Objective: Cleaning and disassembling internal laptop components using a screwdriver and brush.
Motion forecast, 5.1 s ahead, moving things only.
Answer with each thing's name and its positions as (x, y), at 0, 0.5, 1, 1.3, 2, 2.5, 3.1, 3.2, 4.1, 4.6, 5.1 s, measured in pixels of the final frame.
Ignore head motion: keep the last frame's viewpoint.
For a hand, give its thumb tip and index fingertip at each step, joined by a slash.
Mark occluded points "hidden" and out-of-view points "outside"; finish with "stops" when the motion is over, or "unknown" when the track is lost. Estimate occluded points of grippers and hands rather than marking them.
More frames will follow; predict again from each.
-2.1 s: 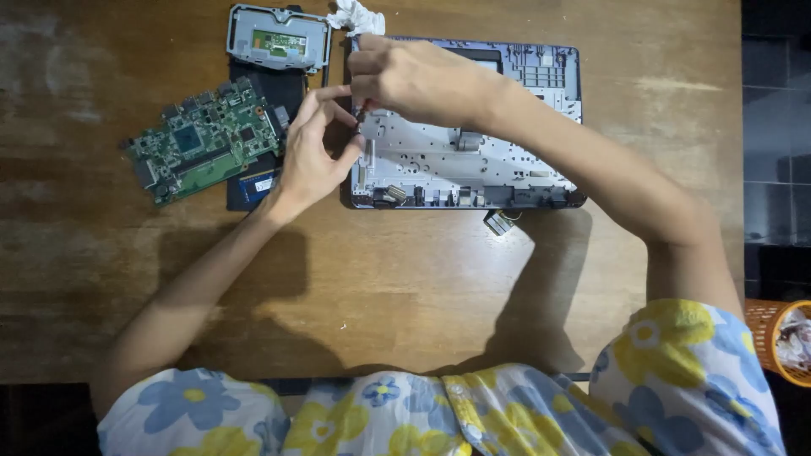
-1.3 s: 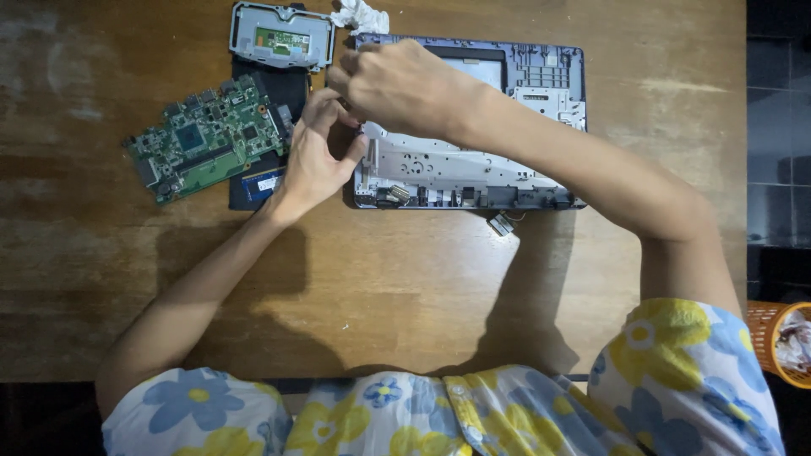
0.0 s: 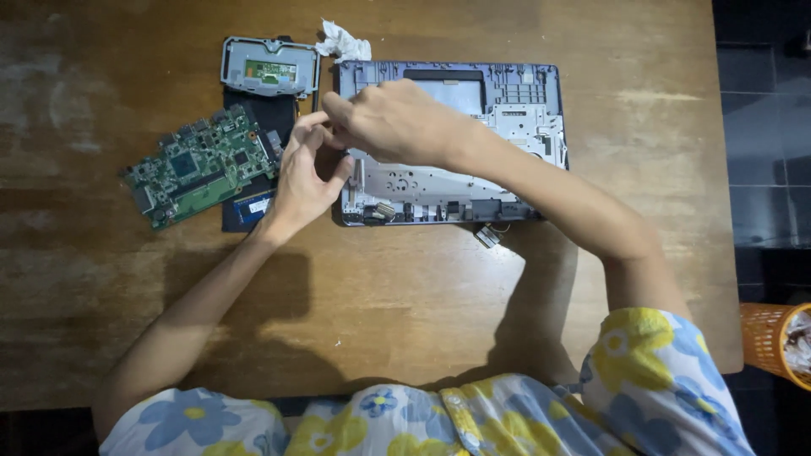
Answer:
red-handled screwdriver: (338, 130) (340, 124) (338, 126) (340, 129) (339, 133) (338, 130) (336, 113) (337, 109) (333, 111) (340, 108) (332, 117)
left hand: (350, 158)/(336, 151) (350, 159)/(339, 150) (351, 156)/(338, 147) (348, 157)/(339, 125) (351, 159)/(334, 149) (355, 154)/(332, 129) (352, 120)/(340, 125) (344, 118)/(335, 124) outside (322, 233)/(364, 236) (353, 129)/(327, 71)
right hand: (327, 134)/(349, 121) (327, 132)/(350, 113) (320, 134)/(339, 111) (323, 125)/(352, 113) (341, 121)/(346, 128) (321, 130)/(344, 110) (342, 106)/(345, 99) (330, 105)/(343, 90) (331, 119)/(348, 111) (329, 126)/(342, 105) (347, 107)/(329, 107)

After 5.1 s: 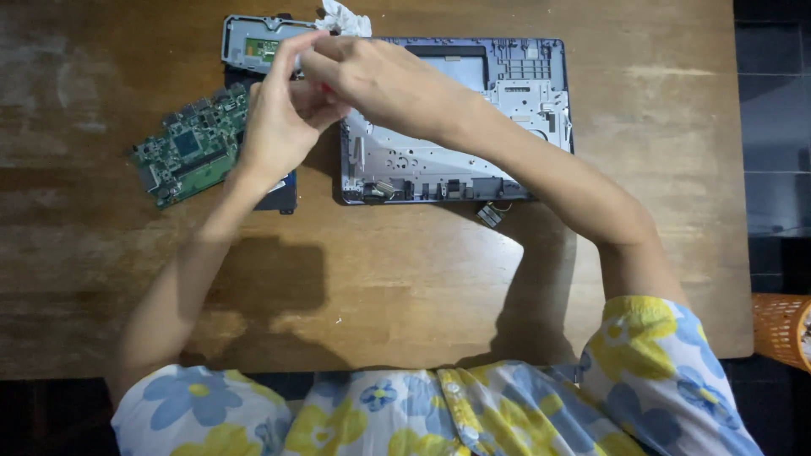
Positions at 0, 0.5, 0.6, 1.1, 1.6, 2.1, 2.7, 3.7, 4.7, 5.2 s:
left hand: (349, 103)/(322, 43) (355, 111)/(317, 38) (348, 104)/(320, 48) (347, 106)/(320, 50) (354, 108)/(327, 57) (349, 98)/(340, 92) (350, 104)/(338, 94) (335, 102)/(337, 94) (341, 106)/(336, 100) (337, 109)/(335, 105)
right hand: (344, 81)/(325, 80) (338, 80)/(349, 78) (324, 88)/(342, 78) (341, 88)/(329, 86) (335, 88)/(346, 89) (333, 85)/(345, 87) (332, 90)/(350, 87) (321, 88)/(333, 75) (318, 99)/(334, 82) (328, 99)/(337, 91)

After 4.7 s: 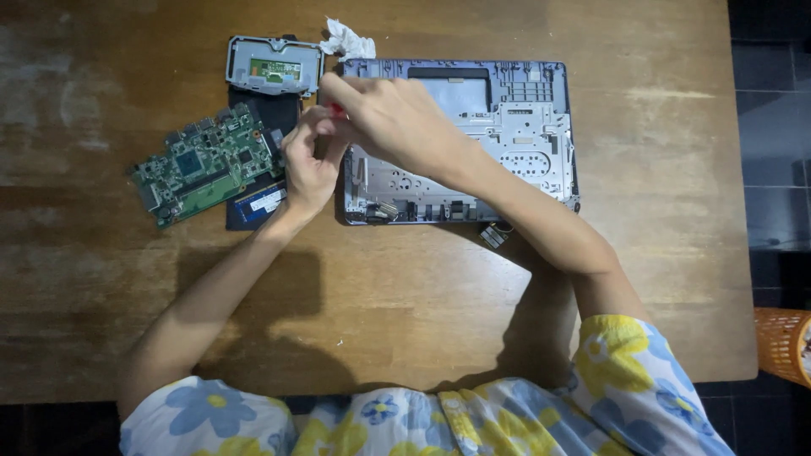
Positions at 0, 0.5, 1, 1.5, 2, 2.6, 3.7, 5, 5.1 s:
red-handled screwdriver: (337, 111) (337, 118) (339, 118) (336, 120) (339, 120) (340, 117) (337, 118) (506, 146) (507, 148)
left hand: (345, 127)/(341, 121) (342, 130)/(340, 126) (347, 127)/(342, 122) (341, 128)/(343, 121) (336, 131)/(342, 125) (344, 129)/(344, 112) (340, 125)/(338, 115) (445, 156)/(455, 152) (449, 162)/(457, 154)
right hand: (323, 122)/(340, 106) (334, 121)/(343, 114) (328, 121)/(340, 109) (339, 118)/(332, 111) (331, 128)/(347, 117) (337, 128)/(339, 112) (328, 129)/(333, 107) (520, 150)/(516, 139) (519, 155)/(516, 145)

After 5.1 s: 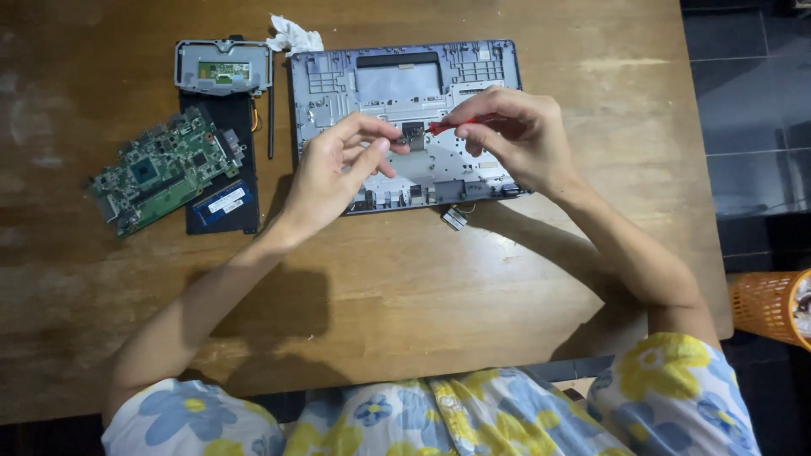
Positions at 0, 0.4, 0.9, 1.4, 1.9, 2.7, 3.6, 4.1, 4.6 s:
red-handled screwdriver: (444, 127) (442, 130) (439, 139) (439, 140) (445, 142) (454, 134) (462, 128) (456, 111) (459, 103)
left hand: (388, 146)/(397, 138) (384, 151)/(389, 129) (392, 146)/(394, 136) (393, 148)/(398, 136) (401, 151)/(402, 140) (401, 136)/(416, 133) (416, 129)/(417, 131) (378, 114)/(379, 115) (389, 115)/(385, 114)
right hand: (455, 133)/(452, 123) (455, 134)/(446, 140) (446, 148)/(443, 148) (445, 146)/(443, 143) (451, 140)/(448, 128) (463, 133)/(459, 125) (469, 129)/(463, 118) (463, 116)/(457, 110) (468, 109)/(464, 97)

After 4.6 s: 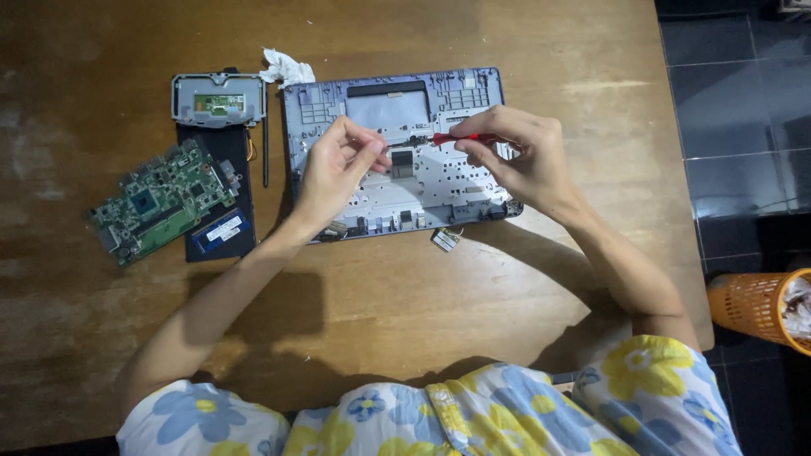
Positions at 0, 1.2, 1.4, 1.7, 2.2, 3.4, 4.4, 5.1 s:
red-handled screwdriver: (446, 138) (436, 142) (441, 141) (460, 134) (468, 132) (553, 113) (537, 125) (537, 130)
left hand: (380, 148)/(376, 146) (378, 138)/(381, 133) (384, 135)/(385, 132) (401, 142)/(394, 135) (406, 156)/(398, 136) (500, 175)/(501, 133) stops
right hand: (454, 146)/(449, 136) (449, 149)/(439, 145) (451, 151)/(443, 142) (466, 140)/(465, 127) (477, 134)/(478, 120) (551, 107)/(555, 103) (532, 121)/(538, 118) (530, 129)/(550, 130)

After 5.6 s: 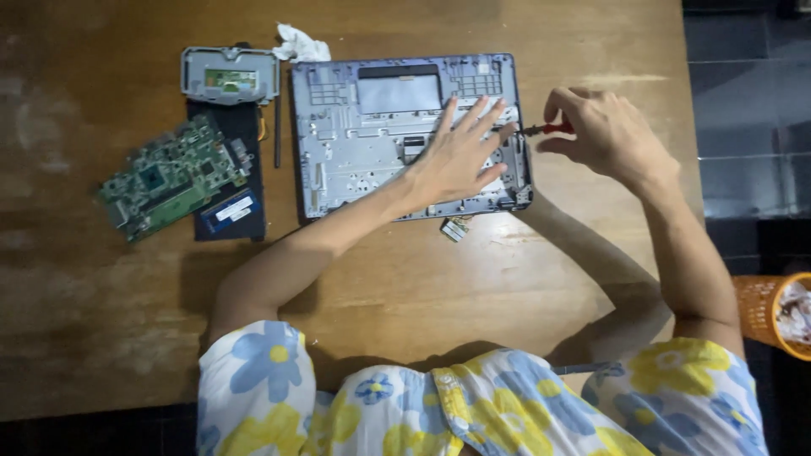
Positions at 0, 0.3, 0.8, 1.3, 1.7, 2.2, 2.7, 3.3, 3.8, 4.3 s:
red-handled screwdriver: (547, 128) (563, 113) (543, 100) (526, 109) (524, 120) (556, 111) (557, 125) (554, 124) stops
left hand: (509, 168)/(517, 120) (510, 162)/(517, 121) (487, 114)/(486, 95) (475, 118)/(475, 108) (468, 126)/(471, 120) (484, 142)/(500, 100) (503, 159)/(511, 140) (503, 160)/(514, 142) (508, 165)/(497, 158) (508, 170)/(513, 138)
right hand: (541, 142)/(556, 123) (554, 122)/(572, 112) (529, 109)/(547, 105) (515, 118)/(532, 111) (509, 130)/(528, 121) (545, 118)/(553, 104) (553, 128)/(556, 120) (546, 129)/(551, 120) (541, 124)/(557, 117) (541, 121)/(554, 114)

